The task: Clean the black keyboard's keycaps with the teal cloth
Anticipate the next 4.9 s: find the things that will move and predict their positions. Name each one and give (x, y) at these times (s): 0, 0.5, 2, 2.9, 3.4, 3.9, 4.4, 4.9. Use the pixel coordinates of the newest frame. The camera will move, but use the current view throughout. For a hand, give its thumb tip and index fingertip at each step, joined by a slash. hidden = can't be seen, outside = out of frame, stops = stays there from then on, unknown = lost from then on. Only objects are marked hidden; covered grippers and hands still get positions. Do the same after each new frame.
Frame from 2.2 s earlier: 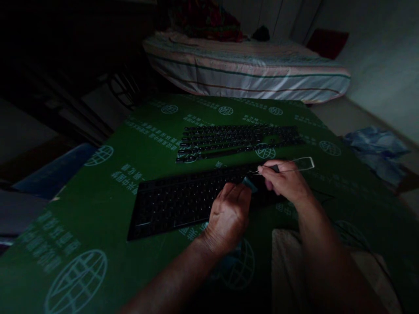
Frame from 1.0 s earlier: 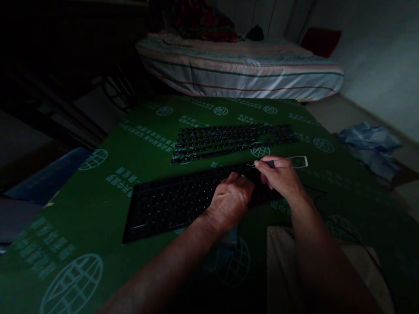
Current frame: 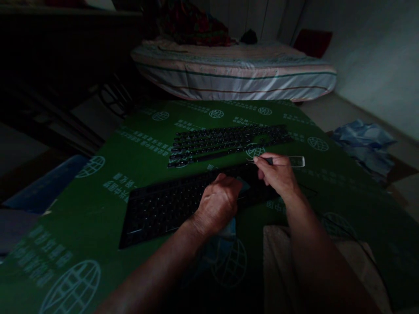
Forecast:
teal cloth: (228, 230) (226, 231) (222, 241) (243, 193) (241, 193) (241, 193) (242, 195) (239, 199)
wire keycap puller with black handle: (272, 161) (282, 157) (272, 161) (267, 165) (266, 174) (255, 177) (255, 178) (251, 182)
left hand: (229, 192)/(238, 195) (224, 194)/(236, 194) (231, 196)/(240, 196) (242, 211)/(244, 210) (238, 215)/(244, 202) (240, 213)/(245, 203) (241, 219)/(249, 208) (233, 221)/(242, 212)
right hand: (255, 159)/(258, 168) (267, 150)/(268, 156) (256, 156)/(257, 164) (250, 161)/(253, 169) (248, 180)/(255, 189) (240, 180)/(245, 188) (240, 184)/(245, 192) (236, 188)/(239, 193)

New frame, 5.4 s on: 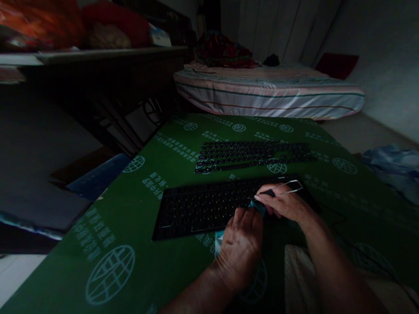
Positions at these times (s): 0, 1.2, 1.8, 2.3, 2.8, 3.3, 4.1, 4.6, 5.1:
teal cloth: (258, 207) (253, 210) (251, 208) (251, 208) (246, 212) (247, 212) (246, 212) (244, 212) (242, 213)
wire keycap puller with black handle: (270, 194) (265, 195) (263, 195) (263, 195) (257, 198) stops
left hand: (252, 231)/(261, 221) (244, 229)/(253, 223) (243, 225)/(251, 220) (244, 223)/(251, 220) (238, 227)/(247, 224) (239, 227)/(248, 225) (237, 227)/(246, 223) (237, 227)/(244, 222) (233, 231)/(240, 225)
right hand: (256, 197)/(256, 202) (251, 199)/(250, 204) (250, 199)/(250, 204) (250, 198)/(250, 203) (244, 202)/(245, 207) stops

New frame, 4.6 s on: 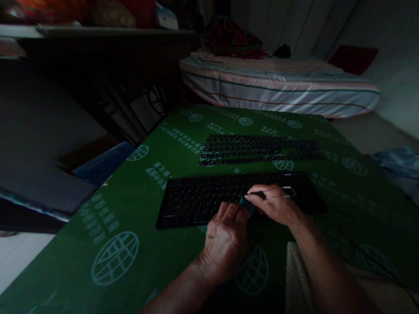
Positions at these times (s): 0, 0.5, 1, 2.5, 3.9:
teal cloth: (247, 206) (246, 207) (241, 211) (238, 208) (231, 208)
wire keycap puller with black handle: (261, 194) (260, 195) (257, 199) (256, 198) (248, 201)
left hand: (239, 220)/(247, 216) (235, 224)/(242, 219) (228, 230)/(236, 229) (233, 225)/(240, 222) (230, 225)/(236, 224)
right hand: (247, 196)/(247, 203) (247, 197)/(248, 203) (242, 200)/(245, 209) (240, 200)/(242, 206) (233, 201)/(236, 207)

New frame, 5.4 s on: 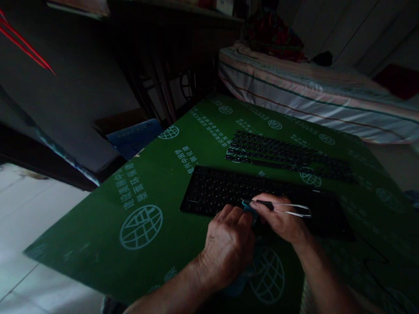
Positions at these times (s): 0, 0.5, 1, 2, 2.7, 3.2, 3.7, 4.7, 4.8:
teal cloth: (249, 209) (250, 210) (249, 208) (249, 210) (241, 207) (241, 205) (241, 205) (237, 208) (235, 206)
wire keycap puller with black handle: (268, 205) (269, 205) (267, 205) (268, 204) (260, 204) (260, 204) (260, 204) (256, 202) (252, 201)
left hand: (248, 226)/(251, 230) (247, 227)/(252, 230) (243, 226)/(249, 226) (243, 228)/(249, 231) (242, 229)/(248, 232) (240, 225)/(246, 228) (240, 226)/(246, 229) (237, 238)/(243, 230) (237, 238)/(242, 228)
right hand: (253, 204)/(251, 211) (253, 203)/(251, 209) (253, 202)/(251, 209) (251, 202)/(252, 212) (245, 203)/(243, 209) (245, 202)/(242, 208) (245, 201)/(244, 206) (239, 202)/(238, 208) (237, 202)/(235, 208)

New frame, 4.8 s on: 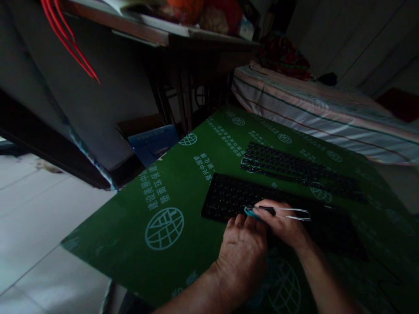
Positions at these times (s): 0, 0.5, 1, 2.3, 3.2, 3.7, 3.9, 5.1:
teal cloth: (252, 214) (252, 215) (250, 212) (246, 213) (244, 211) (244, 208) (244, 211) (239, 215)
wire keycap puller with black handle: (270, 210) (271, 214) (269, 213) (266, 211) (262, 212) (262, 209) (262, 211) (256, 209)
left hand: (255, 245)/(259, 236) (252, 246)/(256, 241) (250, 239)/(256, 232) (247, 238)/(253, 236) (244, 237)/(250, 234) (243, 233)/(248, 230) (243, 235)/(249, 233) (236, 235)/(240, 239)
right hand: (256, 210)/(252, 215) (257, 211)/(253, 215) (255, 210)/(252, 213) (251, 211)/(247, 216) (249, 210)/(245, 213) (249, 207)/(246, 210) (249, 208)/(246, 214) (241, 208)/(240, 215)

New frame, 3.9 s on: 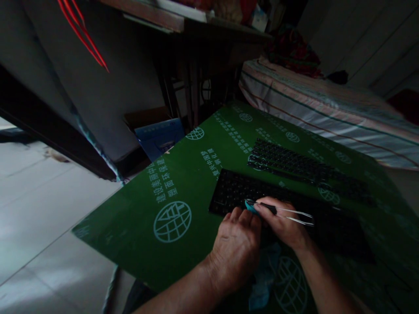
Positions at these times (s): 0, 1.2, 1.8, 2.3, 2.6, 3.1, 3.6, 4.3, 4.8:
teal cloth: (251, 208) (247, 210) (246, 209) (246, 210) (240, 208) (245, 208) (246, 211) (245, 210) (242, 208)
wire keycap puller with black handle: (270, 208) (265, 206) (264, 206) (263, 205) (256, 203) (276, 201) (271, 204) (267, 204) (260, 202)
left hand: (250, 231)/(256, 229) (244, 230)/(248, 234) (243, 229)/(248, 230) (241, 229)/(246, 231) (237, 225)/(242, 228) (235, 225)/(243, 225) (235, 229)/(244, 224) (236, 227)/(246, 224) (236, 224)/(244, 224)
right hand: (257, 205)/(253, 210) (249, 204)/(248, 211) (248, 204)/(247, 211) (247, 205)/(246, 211) (242, 203)/(241, 208) (257, 198)/(258, 209) (255, 200)/(255, 211) (252, 203)/(251, 213) (245, 201)/(242, 208)

